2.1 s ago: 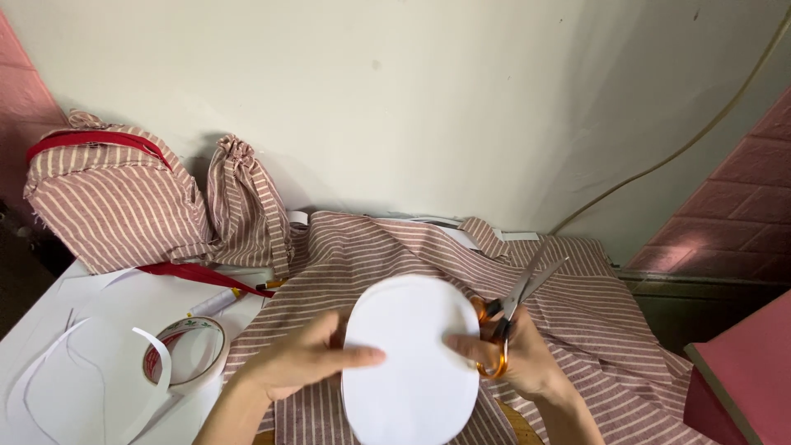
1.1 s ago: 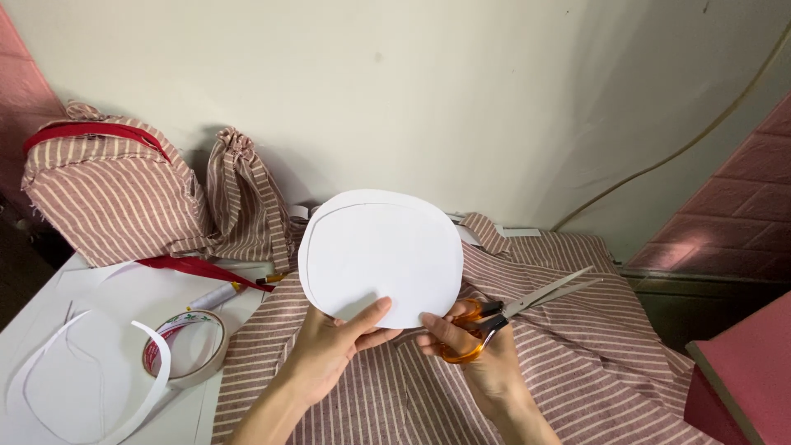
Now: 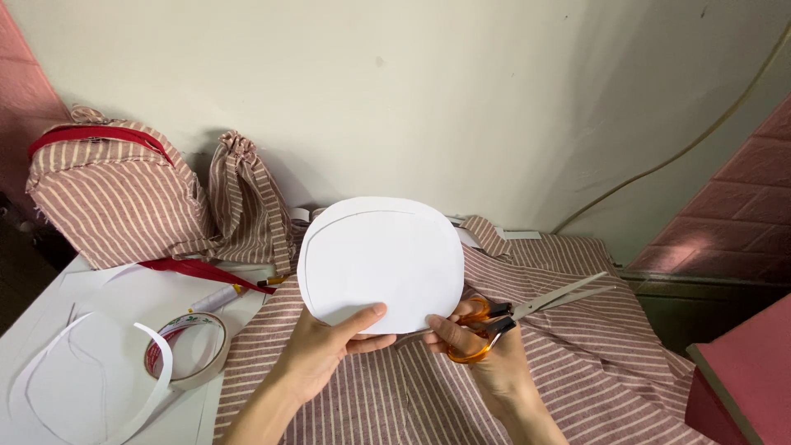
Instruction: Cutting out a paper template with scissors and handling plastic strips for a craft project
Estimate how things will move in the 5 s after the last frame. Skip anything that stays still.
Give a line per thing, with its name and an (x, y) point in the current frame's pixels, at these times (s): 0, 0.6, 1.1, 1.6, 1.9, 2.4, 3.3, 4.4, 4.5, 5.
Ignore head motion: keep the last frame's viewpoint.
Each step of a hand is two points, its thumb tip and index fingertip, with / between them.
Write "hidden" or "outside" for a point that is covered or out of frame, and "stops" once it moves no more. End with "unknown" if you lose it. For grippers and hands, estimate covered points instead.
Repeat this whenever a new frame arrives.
white oval paper template: (381, 265) (343, 249) (364, 271) (363, 279) (364, 280) (365, 271) (368, 274) (351, 256) stops
orange-handled scissors: (502, 320) (430, 341) (414, 350) (411, 356) (409, 354) (431, 337) (440, 331) (442, 323) stops
left hand: (382, 314)/(369, 277) (363, 293)/(332, 263) (392, 314)/(362, 287) (395, 321)/(368, 301) (395, 324)/(367, 300) (393, 317)/(378, 315) (398, 321)/(360, 280) (374, 307)/(338, 252) stops
right hand: (431, 321)/(453, 319) (421, 395)/(384, 389) (400, 361)/(383, 361) (391, 377)/(386, 379) (384, 373)/(373, 393) (425, 344)/(378, 359) (440, 333)/(403, 363) (432, 333)/(398, 372) (429, 334)/(399, 372) (437, 331)/(401, 372)

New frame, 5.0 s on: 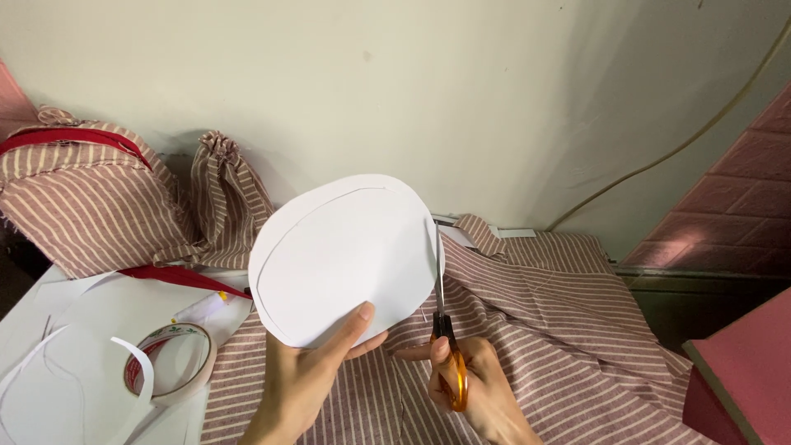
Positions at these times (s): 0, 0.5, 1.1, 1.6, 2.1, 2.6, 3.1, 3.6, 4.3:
white oval paper template: (345, 261) (343, 258) (352, 263) (363, 273) (367, 277) (377, 286) (387, 296) (390, 298) (404, 320)
orange-handled scissors: (442, 323) (444, 323) (453, 320) (463, 315) (470, 322) (481, 327) (492, 338) (490, 329) (513, 344)
left hand: (368, 316)/(333, 257) (362, 319)/(332, 256) (366, 322)/(346, 267) (369, 328)/(349, 266) (374, 330)/(360, 276) (378, 340)/(364, 283) (383, 353)/(369, 288) (386, 351)/(375, 294) (394, 373)/(391, 313)
right hand: (432, 334)/(396, 377) (438, 336)/(416, 376) (446, 339)/(411, 363) (468, 335)/(419, 356) (463, 348)/(452, 377) (476, 350)/(481, 388) (490, 361)/(492, 391) (482, 362)/(496, 384) (513, 371)/(506, 393)

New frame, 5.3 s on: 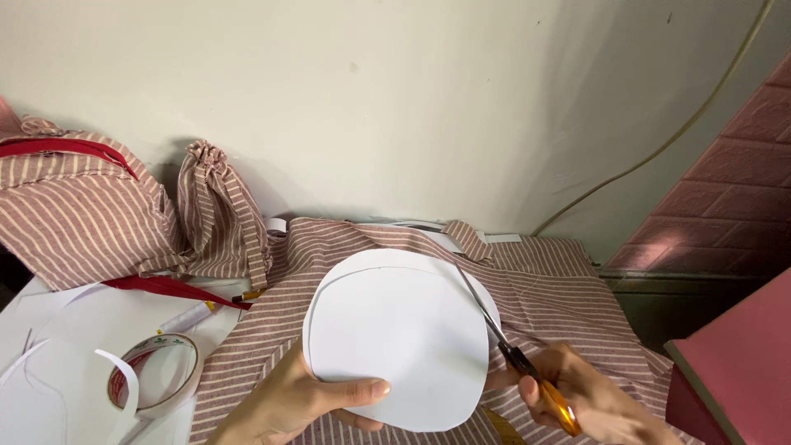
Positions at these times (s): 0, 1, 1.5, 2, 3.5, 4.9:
white oval paper template: (398, 339) (403, 348) (398, 351) (410, 370) (422, 307) (397, 296)
orange-handled scissors: (513, 355) (511, 356) (531, 379) (612, 296) (532, 320) (543, 328)
left hand: (385, 390)/(384, 328) (387, 398)/(389, 333) (383, 398)/(384, 330) (384, 418)/(391, 336) (386, 286)/(386, 293) (386, 295)/(365, 289)
right hand: (523, 374)/(539, 382) (534, 384)/(537, 386) (539, 418)/(503, 423) (555, 348)/(545, 314) (459, 327)/(469, 297) (467, 336)/(492, 327)

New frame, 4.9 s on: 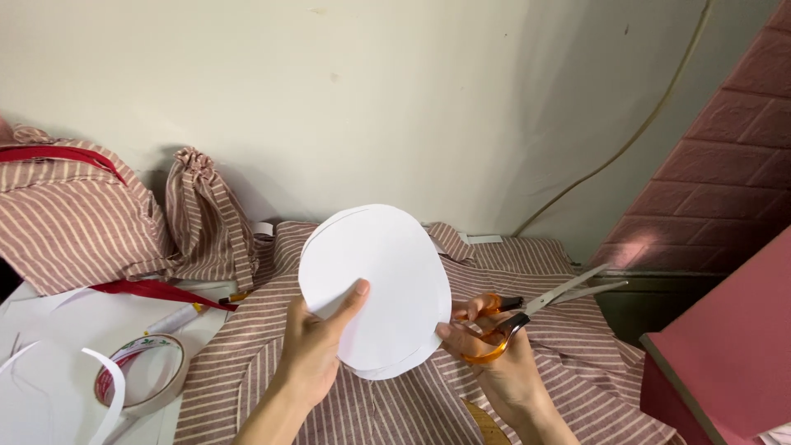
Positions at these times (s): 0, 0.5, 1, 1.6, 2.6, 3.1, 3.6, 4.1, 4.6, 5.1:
white oval paper template: (374, 292) (352, 272) (380, 298) (386, 302) (368, 295) (361, 296) (370, 307) (366, 308) (372, 316) (376, 327)
orange-handled scissors: (513, 319) (451, 405) (455, 362) (467, 367) (443, 346) (441, 350) (446, 349) (443, 349) (449, 348) (455, 351)
left hand: (363, 290)/(345, 287) (345, 279)/(341, 266) (370, 299)/(371, 291) (379, 304)/(371, 318) (358, 295)/(359, 311) (352, 295)/(353, 301) (363, 304)/(360, 320) (359, 304)/(362, 297) (365, 311)/(366, 309) (371, 321)/(367, 324)
right hand: (442, 329)/(465, 320) (448, 405)/(496, 409) (458, 368)/(425, 391) (470, 383)/(446, 415) (447, 354)/(414, 352) (428, 367)/(419, 397) (427, 362)/(424, 390) (428, 363)/(462, 424) (435, 369)/(444, 399) (443, 361)/(446, 397)

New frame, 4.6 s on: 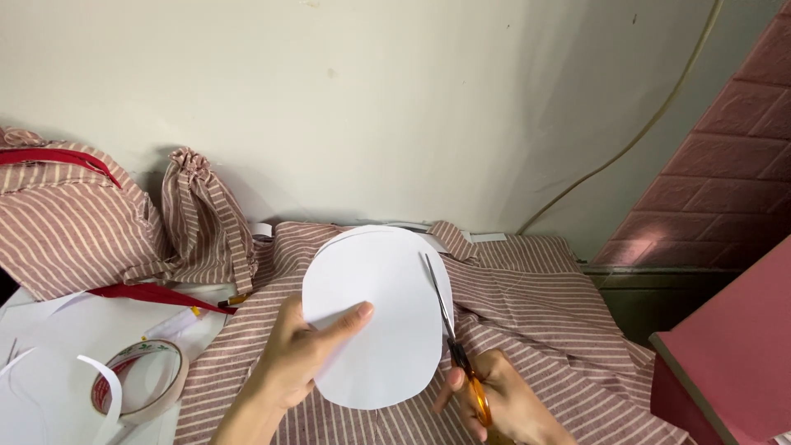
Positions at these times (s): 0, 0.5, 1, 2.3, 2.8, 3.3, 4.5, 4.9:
white oval paper template: (376, 316) (380, 328) (380, 343) (374, 376) (359, 372) (361, 390) (360, 412) (371, 417)
orange-handled scissors: (455, 349) (461, 352) (458, 353) hidden hidden (478, 396) (481, 412) (475, 414)
left hand: (368, 312)/(369, 310) (374, 323)/(370, 325) (378, 333)/(379, 329) (362, 415)/(368, 330) (352, 405)/(382, 363) (343, 418)/(335, 361) (337, 441)/(337, 375) outside/(347, 386)
right hand: (441, 371)/(451, 402) (449, 362)/(453, 400) (461, 365)/(455, 389) unknown

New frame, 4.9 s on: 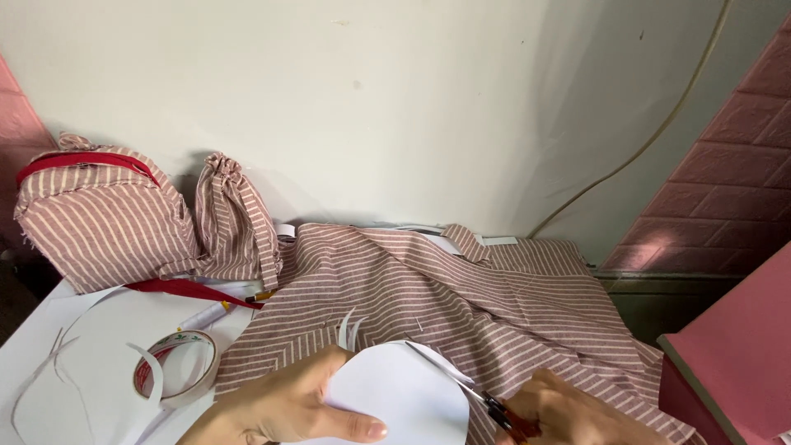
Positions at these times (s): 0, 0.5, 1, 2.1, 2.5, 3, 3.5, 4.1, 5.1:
white oval paper template: (393, 405) (392, 409) (403, 408) (401, 421) (398, 425) (407, 429) (408, 431) (401, 434) (354, 300)
orange-handled scissors: (489, 405) (493, 406) (497, 404) (492, 413) (494, 415) (494, 415) (495, 416) (490, 421) (444, 351)
left hand: (374, 430)/(369, 377) (374, 432)/(371, 384) (382, 430)/(370, 386) outside/(374, 399) outside/(375, 406) outside/(366, 438) outside/(376, 414) outside/(378, 419) (373, 324)/(354, 295)
right hand: (487, 442)/(515, 443) (501, 444)/(525, 444) outside/(528, 429) outside outside outside outside outside (419, 365)/(456, 408)

